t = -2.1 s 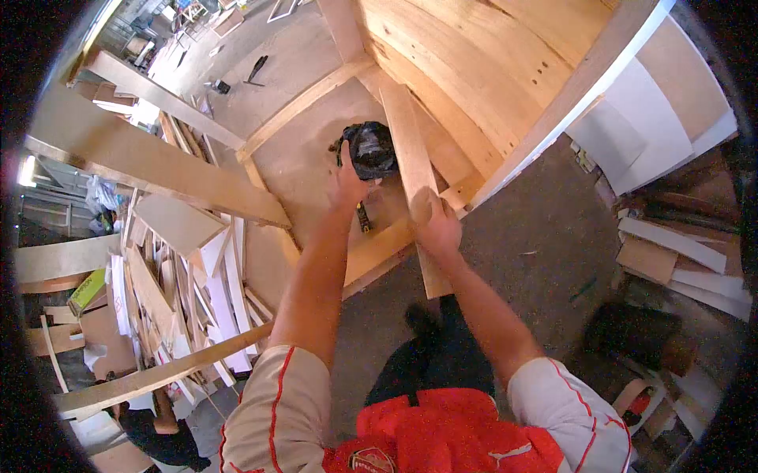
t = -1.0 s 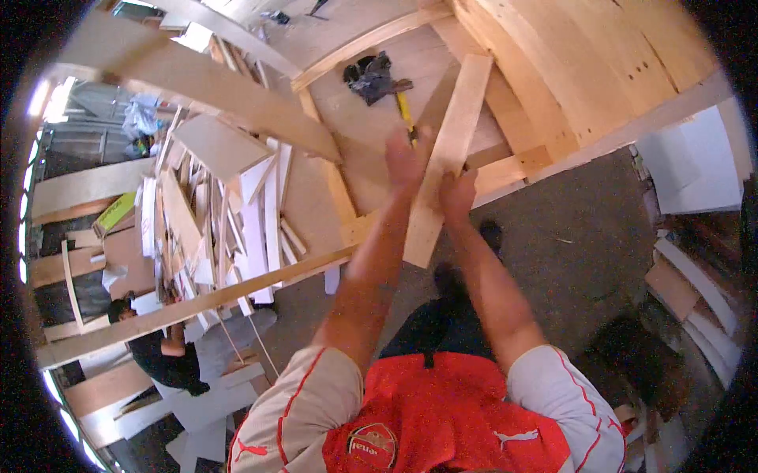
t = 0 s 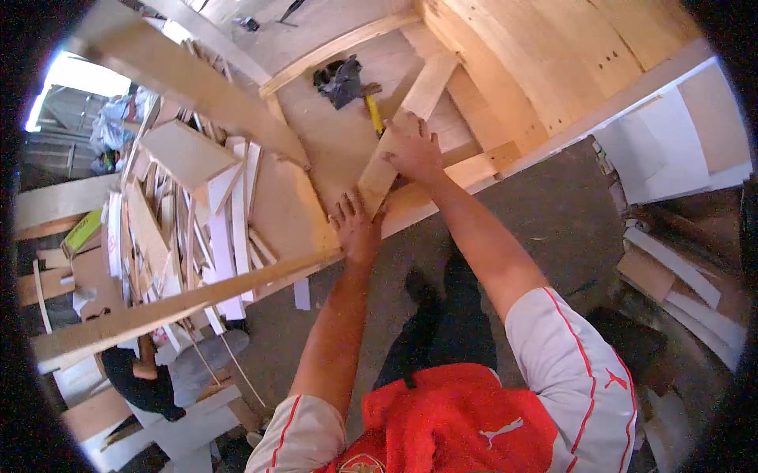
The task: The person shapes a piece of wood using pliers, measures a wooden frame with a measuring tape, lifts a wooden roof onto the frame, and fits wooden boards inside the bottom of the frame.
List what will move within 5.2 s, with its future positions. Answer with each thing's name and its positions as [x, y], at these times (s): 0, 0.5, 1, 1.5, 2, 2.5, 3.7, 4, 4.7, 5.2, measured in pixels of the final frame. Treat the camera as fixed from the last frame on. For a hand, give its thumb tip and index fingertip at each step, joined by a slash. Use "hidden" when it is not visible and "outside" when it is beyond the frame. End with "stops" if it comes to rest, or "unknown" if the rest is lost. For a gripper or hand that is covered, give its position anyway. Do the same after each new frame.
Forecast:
light wooden board: [403, 132] [408, 128] [392, 156] [393, 152] [399, 139] [397, 137] [390, 154] [389, 157] [391, 152] [396, 147]
yellow and black hammer: [375, 116] [375, 116] [375, 116] [375, 116] [375, 116] [373, 110] [358, 122] stops
left hand: [384, 208]/[354, 188] [383, 209]/[354, 187] [417, 247]/[395, 223] [378, 220]/[353, 204] [380, 196]/[345, 181] [380, 198]/[346, 182] [395, 234]/[359, 217] [410, 260]/[376, 241] [375, 211]/[337, 203] [374, 199]/[336, 196]
right hand: [388, 154]/[397, 124] [392, 157]/[393, 122] [388, 165]/[389, 127] [387, 164]/[388, 126] [386, 156]/[395, 122] [368, 139]/[373, 139] [382, 159]/[394, 126] stops

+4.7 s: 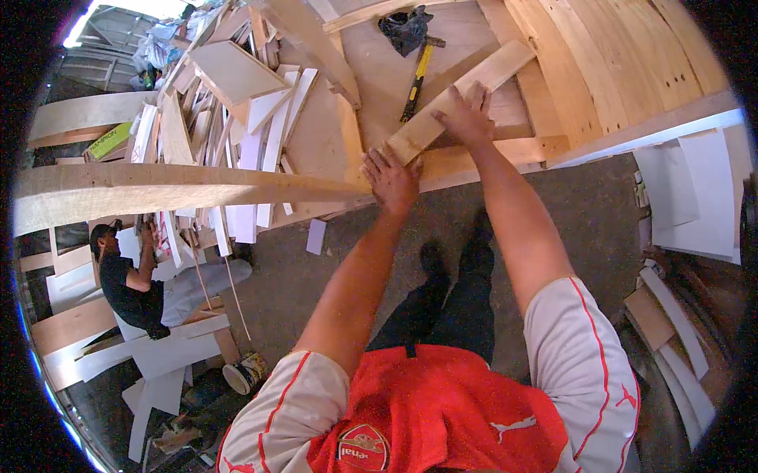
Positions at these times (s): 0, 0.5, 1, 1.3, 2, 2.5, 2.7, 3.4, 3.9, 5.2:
light wooden board: [448, 109] [454, 105] [462, 97] [465, 96] [468, 94] [460, 100] [458, 100] [458, 96] [462, 104] [460, 103]
left hand: [417, 162]/[381, 145] [420, 149]/[382, 138] [419, 149]/[388, 134] [421, 149]/[388, 133] [421, 146]/[389, 131] [455, 129]/[442, 98] [449, 130]/[437, 101] [427, 105]/[416, 109] [431, 114]/[422, 109] [411, 129]/[395, 126]
right hand: [435, 115]/[454, 85] [435, 114]/[455, 86] [437, 114]/[457, 85] [439, 110]/[457, 84] [453, 94]/[473, 66] [453, 98]/[473, 70] [461, 95]/[479, 69] [488, 77]/[515, 65] [479, 92]/[498, 75] [477, 91]/[496, 72]

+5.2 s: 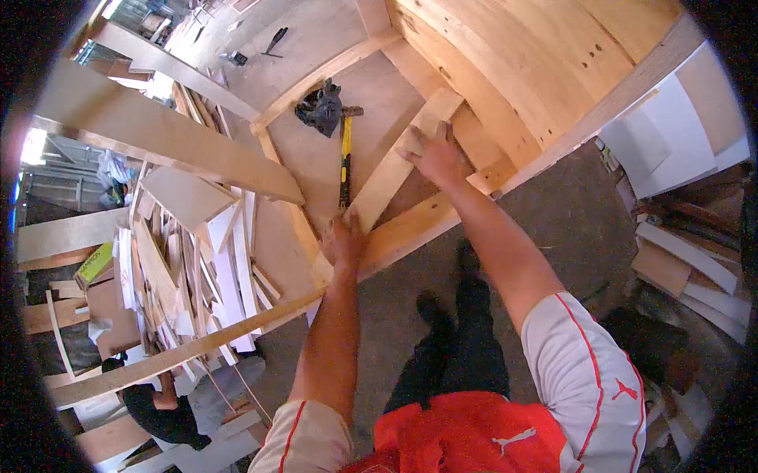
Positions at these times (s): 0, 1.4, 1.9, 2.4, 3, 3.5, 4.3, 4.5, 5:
light wooden board: [392, 173] [389, 178] [363, 173] [374, 169] [389, 162] [403, 186] [403, 188] [413, 197] [424, 209]
left hand: [355, 215]/[341, 215] [349, 220]/[333, 226] [317, 201]/[306, 203] [326, 210]/[319, 211] [367, 230]/[350, 225] [372, 249]/[369, 253] [403, 275]/[403, 273] [429, 294]/[418, 280] [452, 308]/[444, 283]
right hand: [403, 155]/[416, 127] [399, 162]/[409, 124] [385, 161]/[398, 118] [393, 161]/[406, 131] [391, 169]/[398, 133] [394, 202]/[397, 177] [405, 272]/[403, 239] [399, 259]/[417, 216] [418, 270]/[434, 219]

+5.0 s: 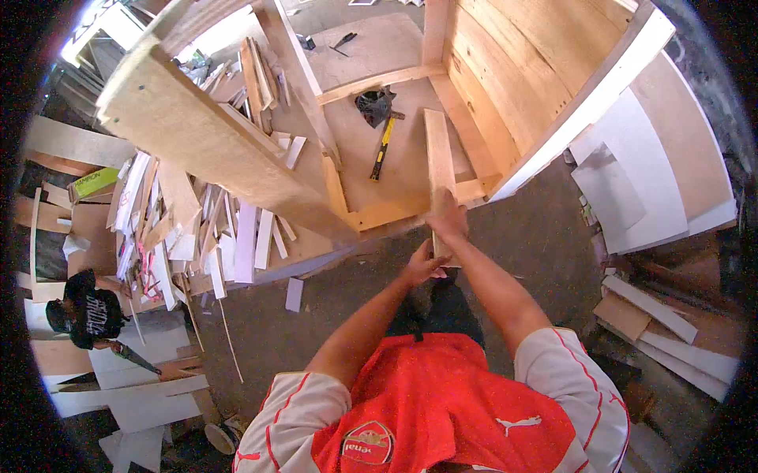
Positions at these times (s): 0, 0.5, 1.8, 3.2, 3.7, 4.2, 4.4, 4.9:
light wooden board: [442, 180] [446, 162] [410, 157] [409, 167] stops
left hand: [447, 256]/[442, 241] [450, 230]/[445, 219] [389, 218]/[372, 219] [411, 220]/[393, 208] [384, 206]/[366, 191] [372, 205]/[359, 196] [379, 198]/[359, 196] [389, 174]/[370, 173]
right hand: [429, 220]/[447, 189] [429, 193]/[454, 166] [386, 173]/[393, 157] [418, 155]/[418, 135] stops

